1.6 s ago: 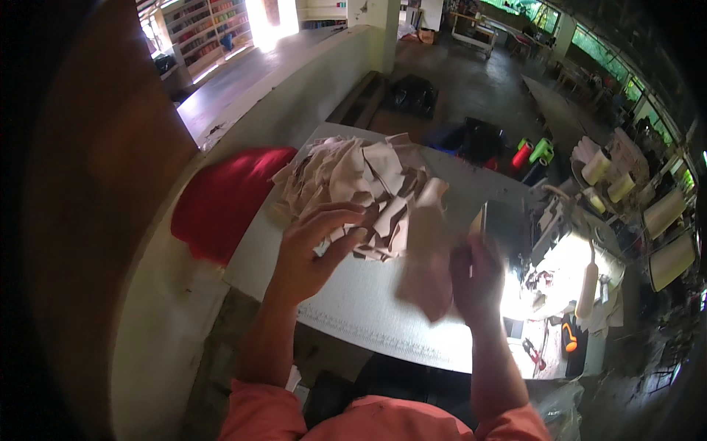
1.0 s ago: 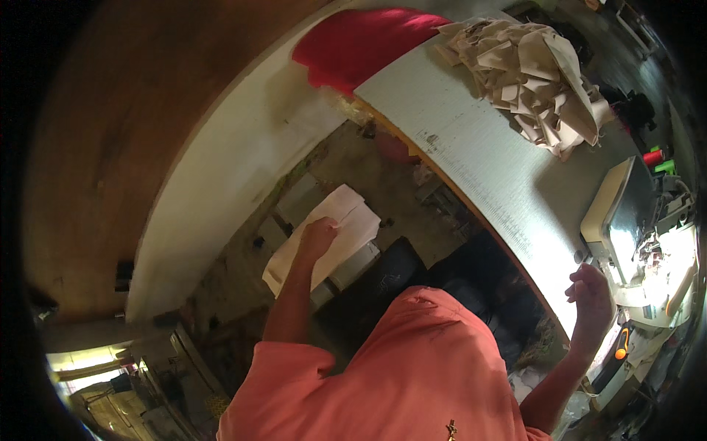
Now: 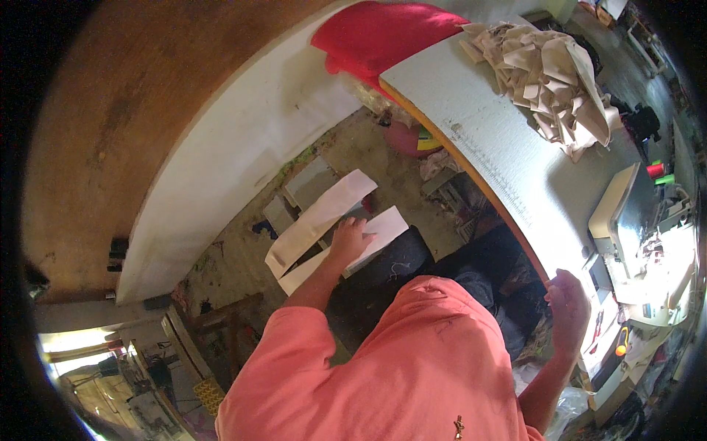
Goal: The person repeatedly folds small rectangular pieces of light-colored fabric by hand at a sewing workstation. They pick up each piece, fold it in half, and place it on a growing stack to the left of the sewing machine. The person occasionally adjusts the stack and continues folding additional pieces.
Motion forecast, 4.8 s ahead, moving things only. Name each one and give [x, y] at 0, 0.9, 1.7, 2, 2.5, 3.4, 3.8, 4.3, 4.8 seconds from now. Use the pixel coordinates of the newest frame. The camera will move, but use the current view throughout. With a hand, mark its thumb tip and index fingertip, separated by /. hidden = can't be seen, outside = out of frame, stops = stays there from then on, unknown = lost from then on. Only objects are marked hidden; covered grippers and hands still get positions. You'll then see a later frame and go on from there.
stack of beige fabric strips: [356, 248] [372, 261] [403, 211] [429, 208] [159, 199] [337, 170] [441, 181] [377, 200] [447, 144]
left hand: [375, 237]/[363, 222] [339, 284]/[377, 240] [382, 248]/[393, 168] [423, 268]/[402, 158] [294, 341]/[271, 270] [348, 327]/[291, 229] [424, 268]/[397, 177] [378, 310]/[347, 214] [457, 244]/[397, 151]
right hand: [553, 285]/[557, 272] [468, 264]/[448, 251] [607, 242]/[485, 170] [424, 369]/[464, 167] [272, 368]/[246, 222] [388, 234]/[400, 75] [460, 182]/[477, 70] [430, 169]/[445, 54] [502, 78]/outside

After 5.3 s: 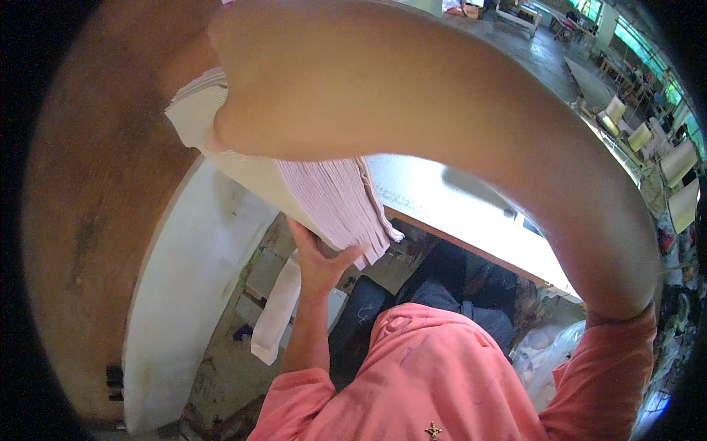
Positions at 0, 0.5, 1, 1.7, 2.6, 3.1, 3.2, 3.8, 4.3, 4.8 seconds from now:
stack of beige fabric strips: [309, 193] [315, 169] [440, 109] [460, 197] [469, 190] stops
beige fabric strip: hidden hidden hidden hidden hidden [529, 226] [483, 198] [451, 180] [513, 206] [523, 214]
left hand: [352, 249]/[291, 204] [329, 253]/[329, 210] [358, 250]/[364, 213] [362, 175]/[372, 163] [512, 243]/[510, 239] [512, 235]/[512, 230] [514, 241]/[514, 233] [419, 154]/[419, 138] [531, 232]/[529, 200] [528, 201]/[522, 204]
right hand: [272, 123]/[270, 62] [251, 87]/[257, 46] [534, 45]/[530, 18] [521, 249]/[530, 238] [539, 278]/[544, 265] [529, 236]/[520, 241] [532, 225]/[526, 231] [532, 222]/[522, 220] [531, 234]/[525, 228] [526, 235]/[523, 230]

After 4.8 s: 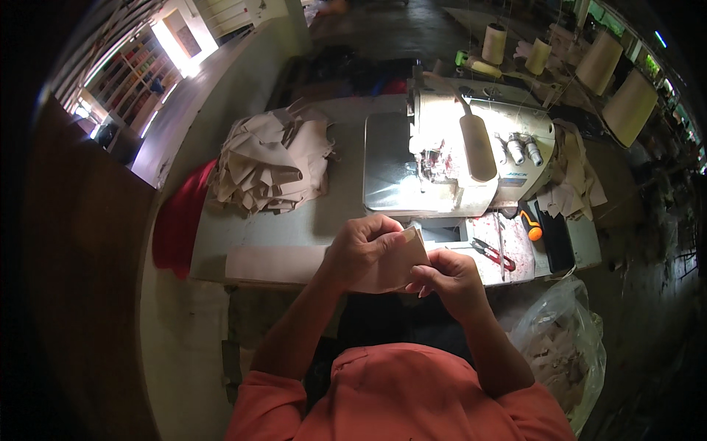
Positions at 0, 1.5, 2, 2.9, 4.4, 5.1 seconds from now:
beige fabric strip: [389, 265] [382, 198] [373, 141] [347, 171] stops
beige fabric strip: hidden hidden hidden [351, 258] [390, 264] [407, 229]
left hand: [402, 235]/[400, 236] [396, 205]/[403, 192] [393, 176]/[389, 164] [409, 301]/[410, 293] [397, 237]/[391, 239] [405, 217]/[413, 209]
right hand: [415, 271]/[412, 264] [421, 225]/[416, 215] [467, 256]/[462, 248] [415, 254]/[423, 251] [410, 274]/[404, 254] [421, 246]/[427, 224]

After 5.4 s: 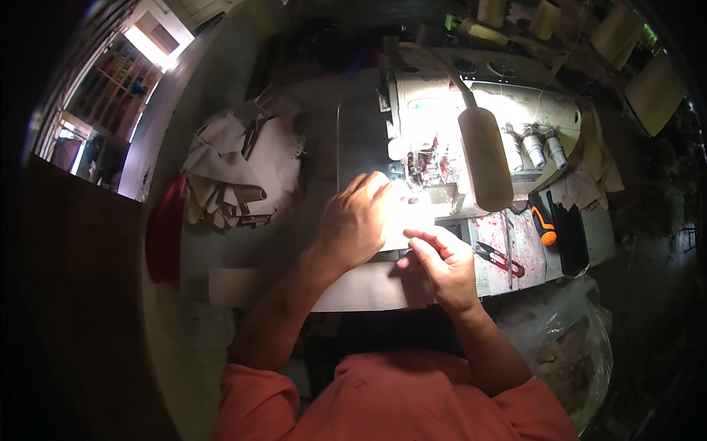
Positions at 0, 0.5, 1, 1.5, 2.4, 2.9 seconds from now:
beige fabric strip: [392, 226] [370, 174] [335, 179] stops
beige fabric strip: hidden hidden hidden [412, 283] [323, 293] [374, 300]
left hand: [389, 211]/[396, 197] [370, 186]/[376, 171] [421, 278]/[406, 266] [414, 269]/[409, 266] [393, 306]/[370, 259] [394, 281]/[398, 273]
right hand: [415, 244]/[406, 234] [424, 245]/[416, 229] [470, 280]/[464, 268] [452, 284]/[449, 270] [400, 278]/[383, 276] [405, 302]/[398, 295]

